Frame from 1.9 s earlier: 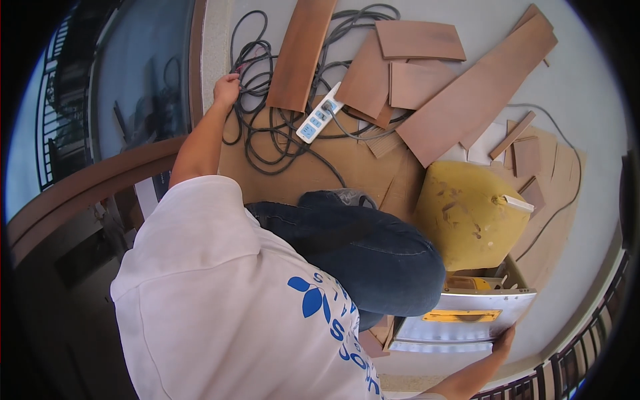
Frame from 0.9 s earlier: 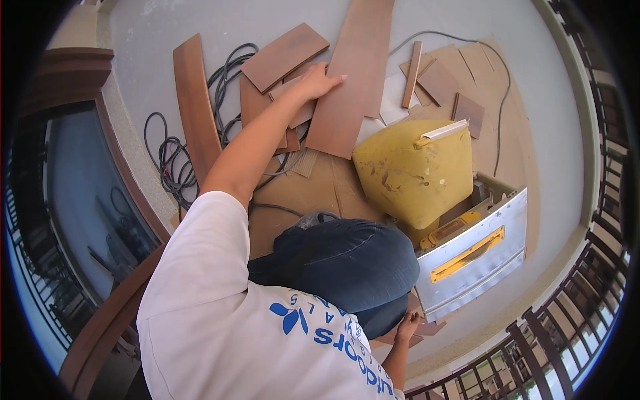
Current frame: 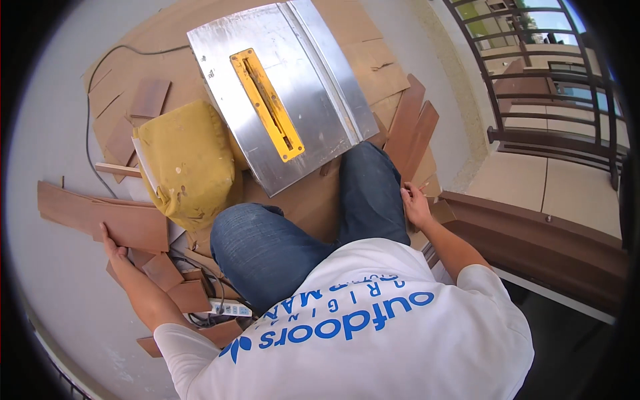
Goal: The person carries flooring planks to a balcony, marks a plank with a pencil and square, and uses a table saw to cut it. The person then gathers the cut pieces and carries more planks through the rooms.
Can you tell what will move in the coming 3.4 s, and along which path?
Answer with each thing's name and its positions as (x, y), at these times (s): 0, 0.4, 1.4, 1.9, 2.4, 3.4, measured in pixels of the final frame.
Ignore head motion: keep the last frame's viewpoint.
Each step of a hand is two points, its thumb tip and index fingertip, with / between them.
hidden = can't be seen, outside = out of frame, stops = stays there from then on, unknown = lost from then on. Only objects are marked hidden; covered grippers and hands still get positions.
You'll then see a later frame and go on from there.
bundle of cut brown flooring planks: (105, 217) (104, 247) (553, 310) (594, 303) (565, 326) (534, 330)
red pencil: (407, 190) (445, 224) (510, 164) hidden hidden (483, 371)
left hand: (101, 222)/(112, 219) (97, 251)/(107, 247) unknown
right hand: (403, 190)/(406, 184) (430, 218)/(433, 217) (541, 178)/(477, 158) (594, 282)/(563, 290) (572, 329)/(544, 332) (489, 365)/(483, 366)

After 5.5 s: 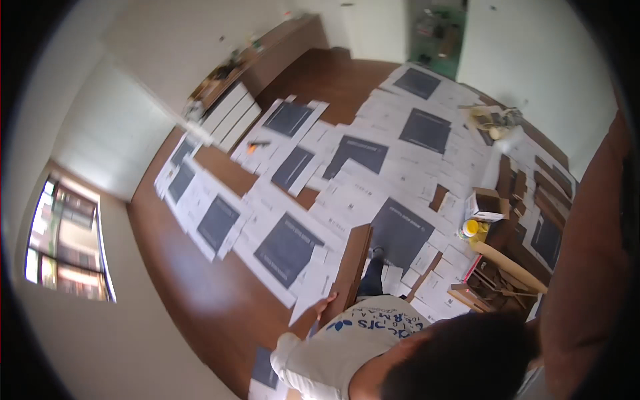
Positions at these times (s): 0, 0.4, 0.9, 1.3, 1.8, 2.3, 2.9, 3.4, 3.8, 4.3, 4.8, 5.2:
bundle of cut brown flooring planks: (347, 275) (412, 175) (445, 143) (461, 118) (495, 118) (497, 132) (492, 137) (492, 138) (492, 137) (488, 138) stops
red pencil: hidden hidden hidden (529, 165) (512, 169) (524, 186) (525, 189) (524, 187) (525, 191) (515, 174) (496, 175) (503, 172)
stack of short brown planks: hidden hidden (521, 185) (521, 185) (521, 185) (521, 185) (521, 180) (521, 179) (521, 179) (519, 164) (500, 164) (509, 162)
left hand: (336, 300)/(347, 305) (402, 199)/(405, 211) (428, 142)/(424, 154) (453, 110)/(447, 123) (492, 107)/(484, 112) (497, 118)/(490, 119) (498, 118)/(488, 115) stops
right hand: (450, 257)/(464, 200) (506, 147)/(509, 120) (543, 104)/(546, 89) (521, 162)/(525, 165) (511, 165)/(512, 171) (519, 181)/(520, 185) (518, 184)/(522, 188) (518, 183)/(519, 187) (517, 185)/(520, 189) (512, 171)/(515, 170) (492, 169)/(494, 170) (500, 169)/(505, 170)

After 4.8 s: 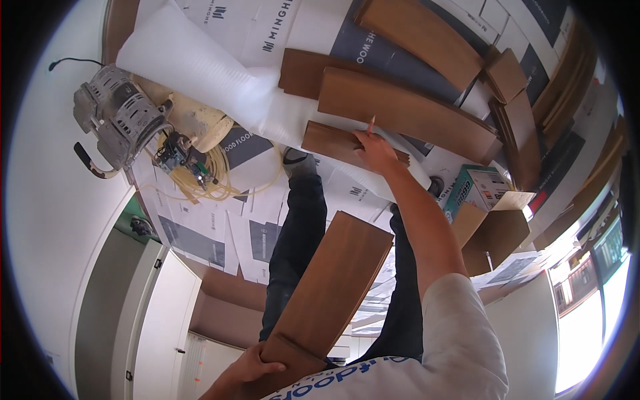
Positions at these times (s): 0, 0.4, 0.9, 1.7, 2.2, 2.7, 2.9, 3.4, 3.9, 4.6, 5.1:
bundle of cut brown flooring planks: (322, 298) (326, 302) (327, 300) (325, 302) (330, 304) (330, 302) (324, 302) (329, 296) (334, 300) stops
red pencil: (371, 126) (372, 118) (404, 99) (391, 161) (392, 142) (378, 141) (365, 137) (404, 85) (459, 46) (378, 145) (378, 148)
stack of medium brown planks: (405, 108) (405, 108) (391, 122) (378, 172) (366, 164) (361, 164) (368, 170) (366, 167) (366, 167) (354, 165) (357, 168)
long brown flooring plank: hidden hidden hidden (412, 114) (412, 114) (412, 114) (412, 114) (417, 111) (428, 63) (482, 75) (482, 75)
left hand: (287, 366)/(276, 350) (289, 368)/(279, 349) (292, 367)/(278, 350) (290, 367)/(277, 350) (298, 367)/(286, 351) (292, 367)/(281, 351) (286, 366)/(277, 349) (289, 365)/(275, 348) (295, 369)/(281, 352) stops
right hand: (360, 153)/(356, 135) (362, 135)/(365, 108) (390, 133)/(398, 105) (385, 175)/(383, 165) (382, 174)/(388, 162) (364, 171)/(368, 157) (361, 163)/(364, 143) (388, 121)/(402, 82) (431, 78)/(440, 51) (374, 172)/(375, 143) (367, 181)/(372, 162)

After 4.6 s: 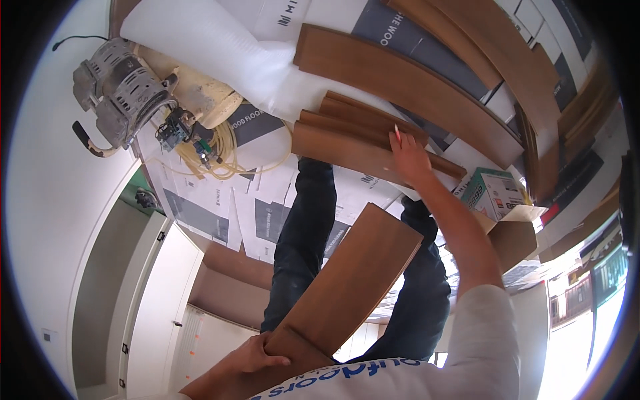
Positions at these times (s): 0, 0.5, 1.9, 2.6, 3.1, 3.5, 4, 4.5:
red pencil: (397, 133) (396, 136) (381, 143) (381, 132) (381, 125) (380, 124) hidden hidden
stack of medium brown planks: (370, 153) (372, 156) (361, 163) (357, 164) (355, 155) (349, 149) (353, 138) (364, 135)
stack of short brown planks: (370, 117) (370, 117) (354, 140) (350, 142) (351, 141) (350, 132) (370, 122) (383, 116)
right hand: (390, 161)/(394, 131) (381, 169)/(388, 149) (381, 179)/(385, 163) (375, 182)/(380, 160) (372, 169)/(377, 139) (370, 169)/(380, 143) (365, 161)/(388, 132) (398, 139)/(410, 123)

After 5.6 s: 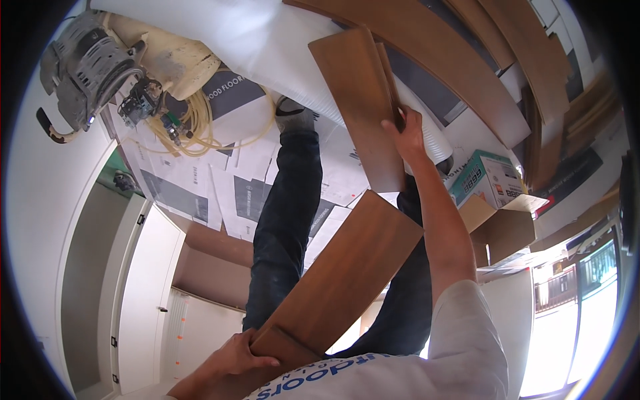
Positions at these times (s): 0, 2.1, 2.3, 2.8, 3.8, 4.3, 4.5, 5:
bundle of cut brown flooring planks: (333, 282) (231, 339) (229, 356) (236, 352) (138, 313) (113, 284) (100, 276) (65, 249)
stack of medium brown planks: (365, 105) outside outside outside (96, 312) (75, 277) (67, 267) (44, 236)
left hand: (281, 362)/(261, 343) (220, 347)/(239, 330) (219, 360)/(238, 349) (239, 361)/(253, 350) (156, 332)/(151, 325) (124, 298)/(121, 290) (109, 286)/(107, 281) (74, 264)/(73, 257)
right hand: (387, 121)/(404, 106) outside outside outside (91, 322)/(96, 308) (71, 286)/(72, 273) (64, 277)/(68, 267) (41, 244)/(46, 236)

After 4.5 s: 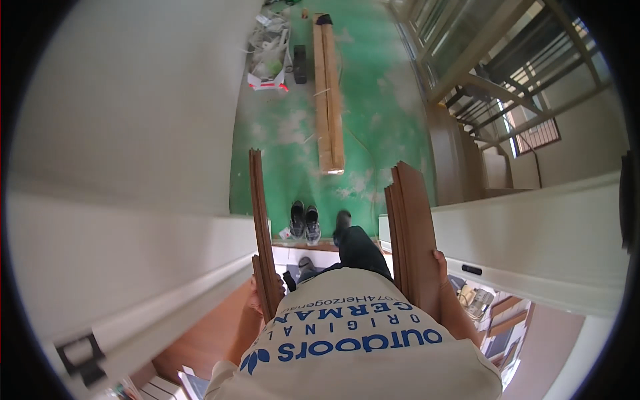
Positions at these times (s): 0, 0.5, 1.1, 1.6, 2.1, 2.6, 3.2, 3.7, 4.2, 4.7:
bundle of cut brown flooring planks: (263, 238) (310, 112) (360, 32) (366, 2) outside outside outside outside outside outside
stack of medium brown planks: (413, 240) (424, 154) (444, 72) (430, 11) outside outside outside outside outside outside
left hand: (254, 275)/(278, 276) (286, 132)/(304, 146) (349, 30)/(356, 43) outside/(363, 11) outside outside outside outside outside outside
right hand: (436, 252)/(417, 249) (441, 162)/(422, 162) (457, 77)/(448, 83) (441, 12)/(434, 17) outside outside outside outside outside outside

